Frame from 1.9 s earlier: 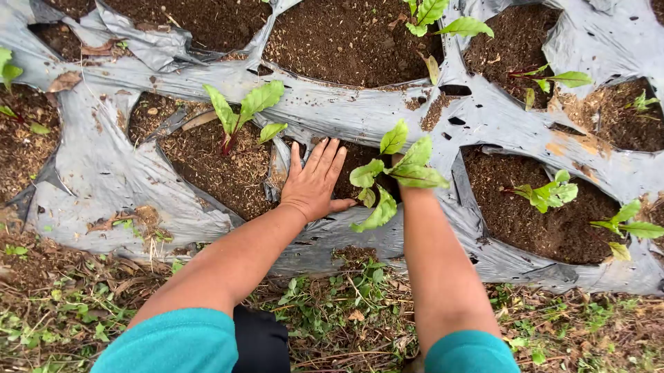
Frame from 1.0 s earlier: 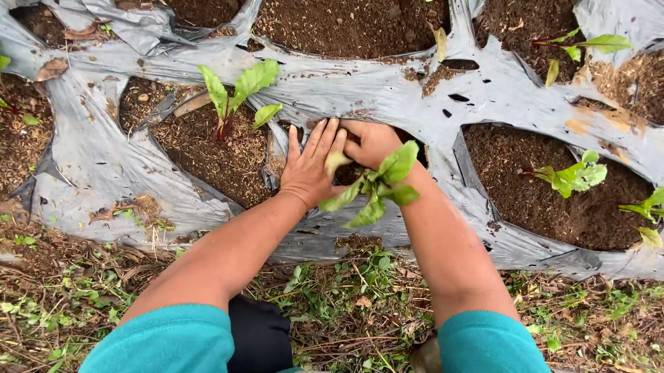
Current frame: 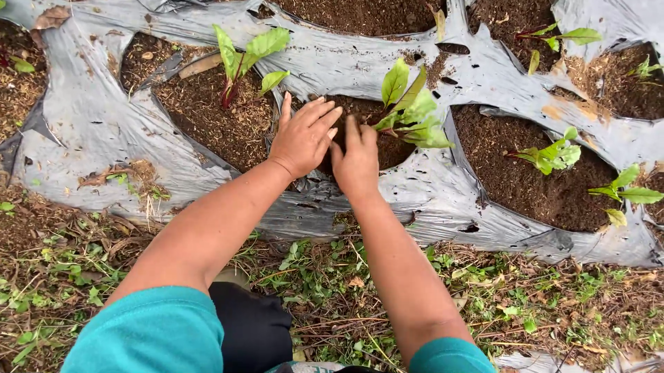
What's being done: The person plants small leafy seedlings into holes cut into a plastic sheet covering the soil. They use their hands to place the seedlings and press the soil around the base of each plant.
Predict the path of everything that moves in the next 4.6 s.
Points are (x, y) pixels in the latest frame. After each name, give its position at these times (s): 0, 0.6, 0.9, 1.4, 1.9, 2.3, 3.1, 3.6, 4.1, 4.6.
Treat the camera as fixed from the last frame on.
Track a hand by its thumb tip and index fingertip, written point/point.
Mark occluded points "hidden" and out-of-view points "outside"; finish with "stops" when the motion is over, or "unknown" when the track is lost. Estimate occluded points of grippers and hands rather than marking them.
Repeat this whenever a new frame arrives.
red-stemmed beet seedling: (244, 63) (244, 63) (244, 63) (250, 65) (208, 159) (231, 158) (223, 165) (234, 147) (220, 60) (237, 78)
small piece of wood: (201, 65) (201, 65) (201, 65) (201, 65) (201, 65) (166, 68) (87, 74) (73, 87) (73, 87) hidden
left hand: (335, 130)/(341, 109) (354, 136)/(358, 117) (361, 166)/(349, 153) (245, 107)/(228, 94) (218, 140)/(213, 125) (219, 143)/(216, 127) (214, 143)/(210, 133) (222, 136)/(208, 124) (224, 98)/(214, 103) (174, 103)/(193, 86)
right hand: (332, 145)/(349, 116) (373, 163)/(394, 154) (374, 153)/(386, 148) (299, 176)/(306, 161) (242, 107)/(232, 89) (252, 75)/(263, 74) (148, 116)/(140, 54) (236, 121)/(224, 105) (251, 164)/(265, 122) (270, 147)/(264, 137)

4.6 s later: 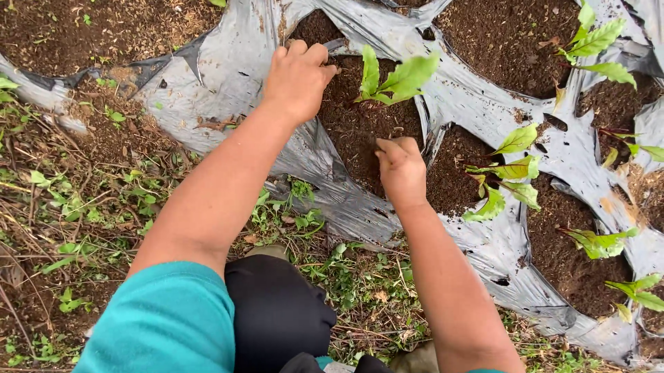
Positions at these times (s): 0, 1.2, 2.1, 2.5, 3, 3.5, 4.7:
left hand: (317, 81)/(337, 73) (349, 191)/(349, 181) (329, 65)/(312, 57) (326, 67)/(311, 58) (315, 75)/(303, 76) (283, 183)/(248, 141) (178, 8)/outside
right hand: (380, 151)/(379, 140) (362, 210)/(358, 207) (398, 218)/(413, 207) (405, 201)/(425, 198) (394, 203)/(423, 190) (398, 203)/(430, 187) (243, 16)/outside

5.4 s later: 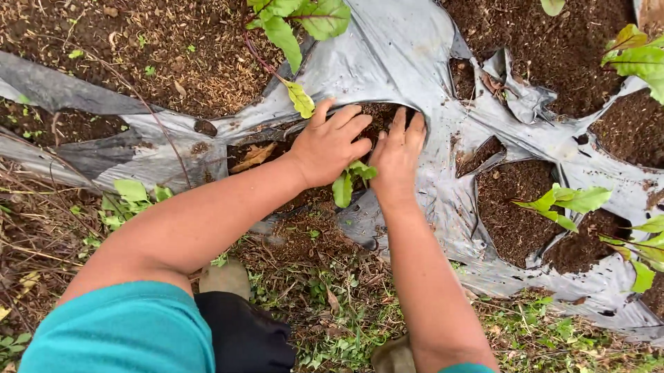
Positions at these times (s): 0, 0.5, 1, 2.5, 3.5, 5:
left hand: (365, 148)/(361, 144) (342, 136)/(359, 107) (324, 152)/(346, 97) (313, 108)/(340, 99) (317, 136)/(322, 116) (93, 60)/outside
right hand: (385, 131)/(401, 109) (397, 95)/(405, 111) (367, 103)/(376, 112) (309, 152)/(320, 122) (524, 207)/(591, 201) (315, 200)/(326, 182)

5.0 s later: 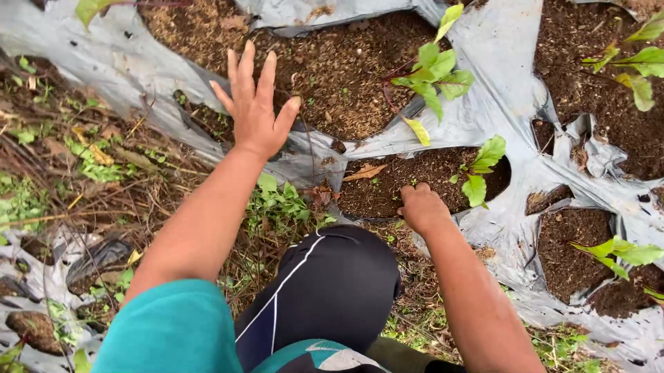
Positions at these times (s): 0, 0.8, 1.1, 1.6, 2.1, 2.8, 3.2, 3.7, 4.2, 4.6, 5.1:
red-veined beet seedling: (433, 76) (433, 76) (433, 76) (433, 76) (433, 76) (433, 76) (433, 76) (433, 76) (433, 76) (431, 76) (358, 65)
bunch of weeds and twigs: (275, 202) (243, 209) (207, 180) hidden hidden hidden hidden hidden hidden hidden hidden
left hand: (297, 98)/(274, 55) (286, 201)/(287, 181) (210, 186)/(189, 164) (160, 202)/(143, 176) (138, 189)/(92, 150) (288, 110)/(287, 91) (320, 24)/outside outside (330, 57)/(345, 52) (392, 73)/(421, 50) (369, 58)/(375, 54)
right hand: (398, 211)/(407, 197) (401, 212)/(408, 200) (401, 211)/(408, 201) (398, 215)/(408, 203) (396, 212)/(405, 200) (397, 211)/(405, 199) (345, 126)/(359, 116) (328, 20)/(360, 3) (356, 105)/(346, 80) (432, 116)/(448, 109) (400, 84)/(436, 86)

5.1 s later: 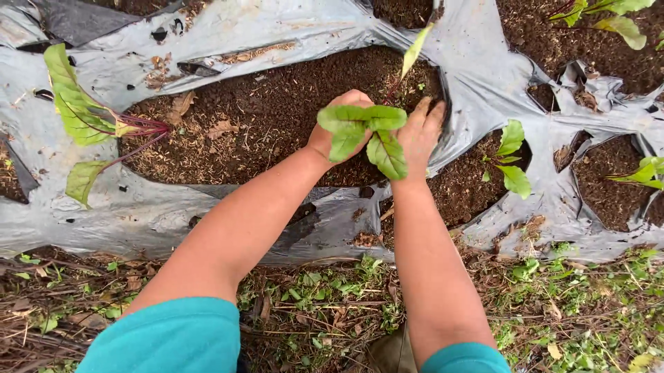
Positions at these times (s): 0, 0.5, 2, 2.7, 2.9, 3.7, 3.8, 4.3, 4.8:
red-veined beet seedling: (368, 127) (362, 131) (363, 137) (390, 129) (389, 132) (382, 116) stops
left hand: (371, 114)/(377, 108) (371, 121)/(374, 118) (365, 114)/(365, 119) (369, 148)/(364, 123) (366, 179)/(372, 147) (349, 166)/(340, 145) (350, 169)/(337, 153) (302, 146)/(298, 143) (265, 148)/(260, 152)
right hand: (395, 113)/(429, 100) (401, 75)/(414, 58) (375, 102)/(372, 86) (399, 145)/(400, 146) (392, 111)/(395, 76) (382, 203)/(389, 190) (390, 214)/(400, 200) outside (304, 242)/(321, 203)

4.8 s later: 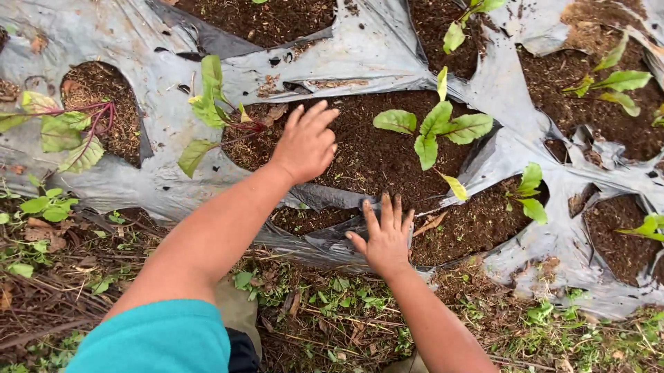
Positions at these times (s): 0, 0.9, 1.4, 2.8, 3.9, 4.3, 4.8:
red-veined beet seedling: (213, 112) (213, 112) (213, 112) (230, 102) (254, 165) (254, 103) (267, 106)
left hand: (336, 144)/(328, 148) (344, 151)/(333, 148) (226, 293)/(210, 296) (272, 152)/(273, 123) (267, 167)/(254, 137) (257, 147)/(265, 117) (255, 141)/(278, 118)
right hand: (347, 233)/(365, 200) (378, 240)/(389, 214) (280, 123)/(277, 114) (282, 111)/(296, 92) (226, 117)/(245, 119) (272, 143)/(279, 119) (281, 169)/(281, 151)

